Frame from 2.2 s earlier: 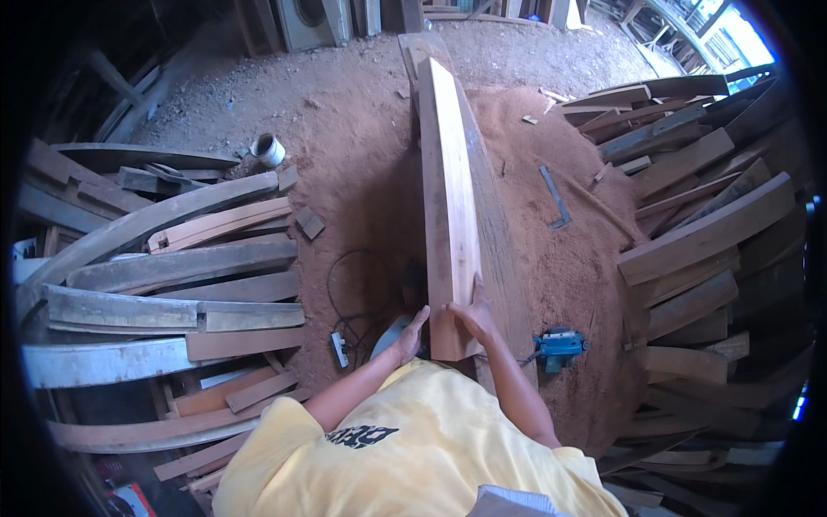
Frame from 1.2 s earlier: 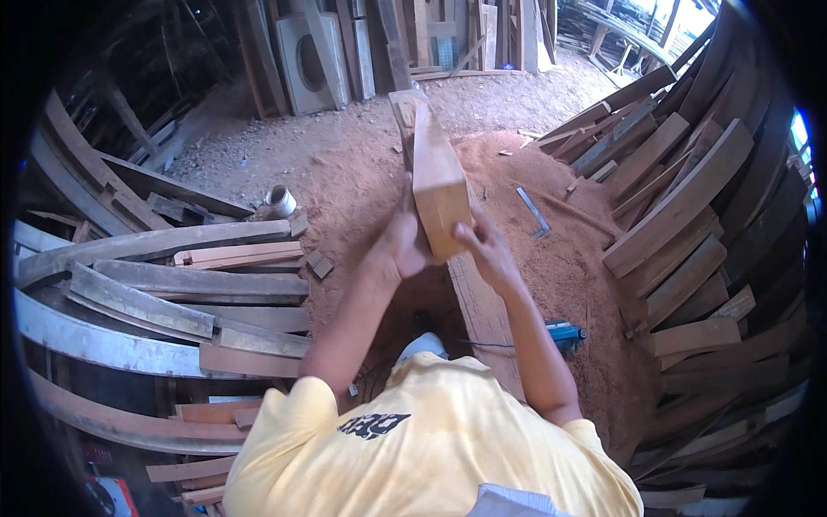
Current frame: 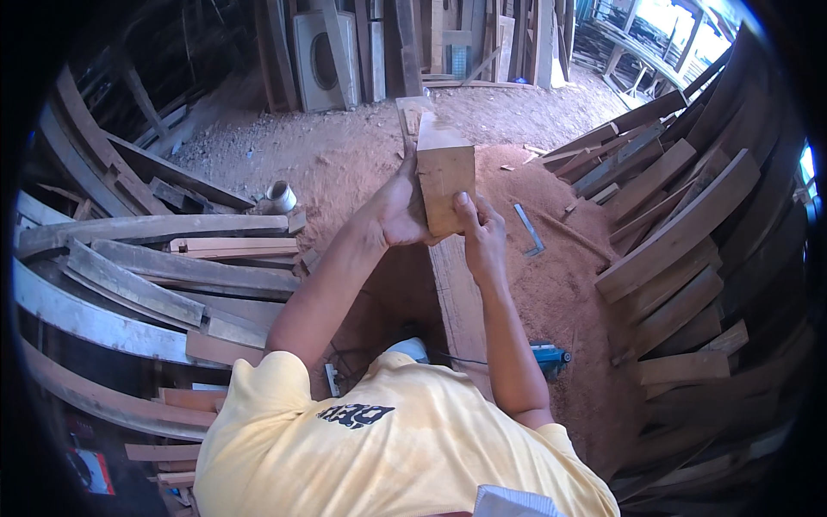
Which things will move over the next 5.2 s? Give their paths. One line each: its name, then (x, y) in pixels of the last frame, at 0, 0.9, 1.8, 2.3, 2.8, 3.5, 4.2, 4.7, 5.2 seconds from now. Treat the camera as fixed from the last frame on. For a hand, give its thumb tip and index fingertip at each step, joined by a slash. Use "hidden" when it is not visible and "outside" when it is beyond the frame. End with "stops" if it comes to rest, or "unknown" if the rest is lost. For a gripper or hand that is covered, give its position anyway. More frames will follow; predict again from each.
long pale wooden beam: (442, 155) (441, 221) (445, 205) (456, 257) stops
teal electric planer: (548, 358) (548, 358) (548, 358) (539, 368) (558, 352) (477, 286) (483, 342) (449, 235) (478, 308)
black power cord: (465, 361) (465, 361) (465, 361) (465, 361) (497, 399) (489, 374) (430, 371) (405, 322) (410, 309)
left hand: (408, 146)/(463, 166) (452, 335)/(442, 329) (470, 302)/(453, 297) (440, 375)/(437, 351) (436, 403)/(433, 399) (471, 421)/(488, 408) (402, 374)/(405, 352) (385, 345)/(393, 333) (408, 333)/(404, 314)
right hand: (460, 196)/(453, 199) (437, 350)/(465, 338) (468, 343)/(496, 324) (549, 360)/(557, 374) (555, 360)/(564, 363) (485, 300)/(501, 286) (488, 364)/(500, 338) (457, 230)/(462, 226) (491, 327)/(497, 305)

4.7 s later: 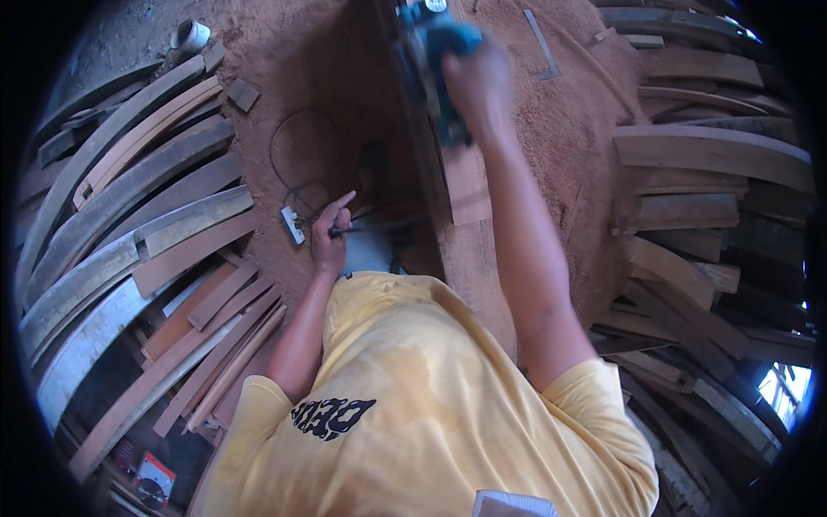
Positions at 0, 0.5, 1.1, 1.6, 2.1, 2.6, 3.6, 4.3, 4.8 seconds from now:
teal electric planer: (437, 65) (483, 192) (451, 33) (479, 252) (446, 14) outside outside outside outside
black power cord: (368, 229) (376, 241) (389, 179) (390, 274) (380, 124) outside outside outside outside
left hand: (344, 216)/(352, 197) (374, 210)/(363, 180) (326, 184)/(326, 162) (390, 226)/(378, 188) (354, 122)/(353, 105) outside outside outside (324, 4)/(332, 10)
right hand: (448, 52)/(457, 43) (497, 215)/(509, 180) (470, 3)/(476, 5) (488, 282)/(505, 249) (463, 27)/(473, 15) outside outside outside outside

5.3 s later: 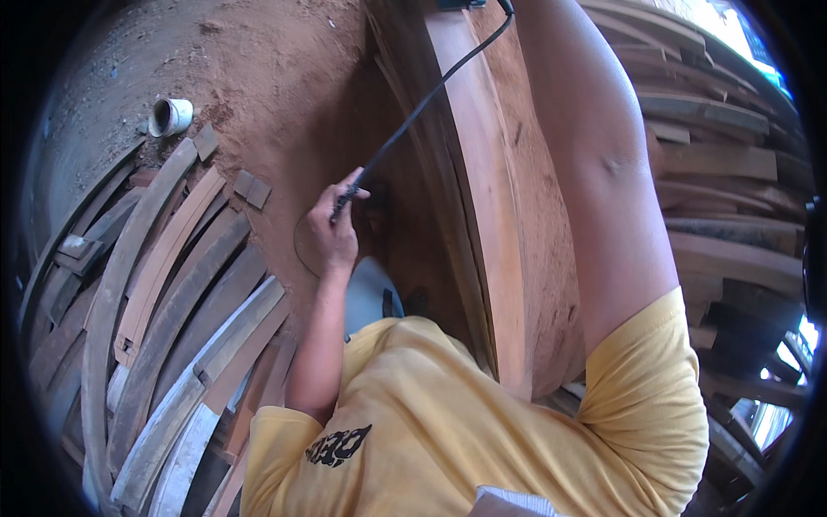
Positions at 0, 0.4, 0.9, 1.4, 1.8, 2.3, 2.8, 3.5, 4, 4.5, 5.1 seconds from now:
teal electric planer: (459, 4) (516, 258) (524, 379) (524, 300) (502, 142) outside (497, 179) (514, 361) (501, 247) (455, 42) hidden
black power cord: (411, 119) (455, 337) (471, 403) (474, 391) (461, 323) (443, 141) (434, 288) (472, 404) (467, 369) (458, 277) (429, 136)
left hand: (349, 193)/(359, 176) (394, 313)/(390, 276) (464, 387)/(461, 358) (450, 356)/(444, 311) (414, 288)/(415, 248) (374, 212)/(385, 195) (351, 278)/(364, 255) (452, 374)/(446, 348) (431, 349)/(420, 310) (406, 266)/(398, 232) (341, 236)/(363, 210)
right hand: outside (539, 252)/(542, 234) (531, 400)/(542, 382) (540, 318)/(551, 294) (530, 148)/(534, 126) outside (529, 142)/(536, 128) (524, 379)/(537, 357) (522, 255)/(529, 231) (476, 18)/(482, 12) outside

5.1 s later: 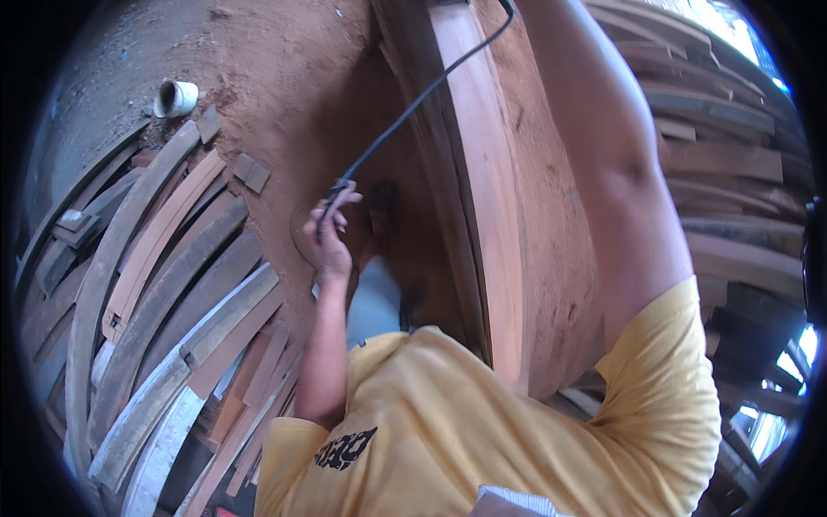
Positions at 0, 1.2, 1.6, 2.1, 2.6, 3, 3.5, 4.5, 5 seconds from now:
long pale wooden beam: (486, 174) (486, 174) (486, 174) (486, 174) (486, 174) (486, 174) (486, 174) (486, 174) (457, 232)
teal electric planer: hidden (523, 345) (519, 279) (489, 93) outside outside (566, 329) (561, 357) (561, 357)
black power cord: (411, 110) (486, 421) (477, 401) (470, 341) (494, 229) (446, 156) (494, 386) (523, 400) (523, 400)
left hand: (320, 212)/(345, 188) (447, 335)/(455, 290) (422, 294)/(437, 251) (468, 289)/(478, 254) (476, 280)/(493, 261) (452, 269)/(459, 260) (434, 354)/(439, 335) (443, 334)/(434, 302) (485, 218)/(461, 185)
right hand: outside (522, 355)/(542, 327) (519, 292)/(534, 258) (502, 120)/(509, 85) outside outside (573, 323)/(576, 315) (470, 357)/(502, 330) (537, 215)/(540, 212)

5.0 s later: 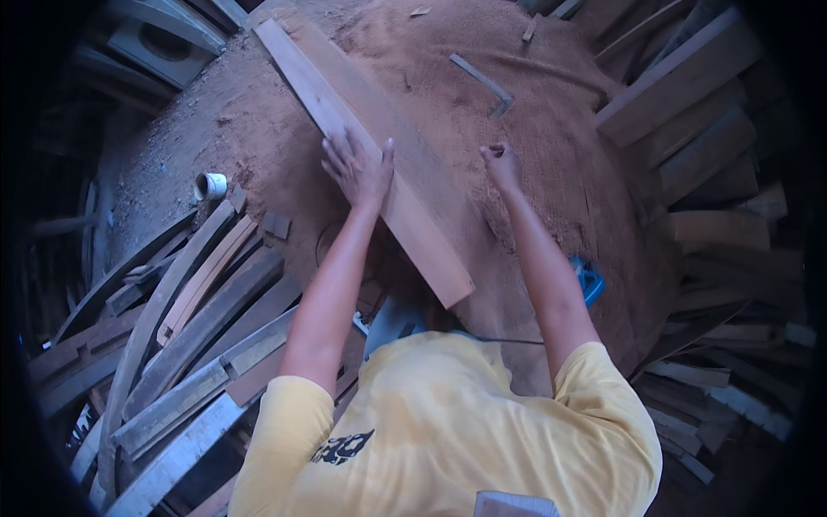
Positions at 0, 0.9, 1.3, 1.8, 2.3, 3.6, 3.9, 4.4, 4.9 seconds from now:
long pale wooden beam: (368, 168) (368, 158) (358, 131) (362, 115) (375, 152) (251, 124) (263, 117) (271, 102) (263, 108)
left hand: (390, 150)/(347, 129) (396, 174)/(348, 140) (334, 172)/(349, 129) (324, 114)/(343, 87) (399, 249)/(411, 233) (194, 132)/(236, 107) (204, 126)/(248, 103) (264, 137)/(303, 70) (263, 149)/(299, 79)
right hand: (484, 149)/(495, 150) (383, 298)/(422, 245) (453, 173)/(468, 120) (524, 197)/(532, 158) (436, 268)/(456, 225) (277, 231)/(279, 94) (292, 211)/(295, 92) (239, 143)/(280, 96) (221, 153)/(261, 128)

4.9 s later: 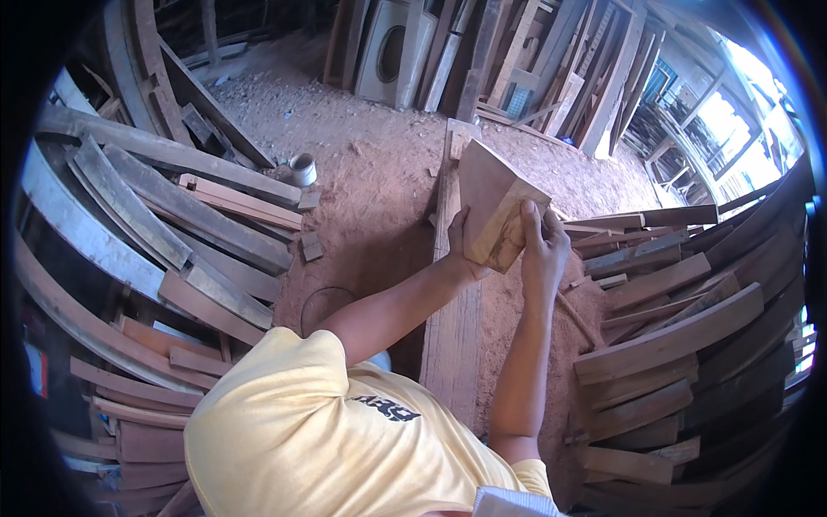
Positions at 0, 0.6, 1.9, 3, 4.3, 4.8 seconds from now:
long pale wooden beam: (498, 196) (498, 202) (502, 198) (482, 216) (444, 239) (444, 239)
metal try square: hidden hidden hidden hidden (532, 284) (558, 260)
left hand: (466, 206)/(507, 202) (460, 204)/(505, 199) (483, 162)/(500, 177) (482, 253)/(510, 249) (515, 324)/(515, 318) (546, 299)/(550, 298)
right hand: (531, 203)/(522, 208) (526, 203)/(523, 201) (545, 227)/(533, 221) (520, 247)/(532, 238) (430, 364)/(463, 359) (436, 374)/(461, 370)

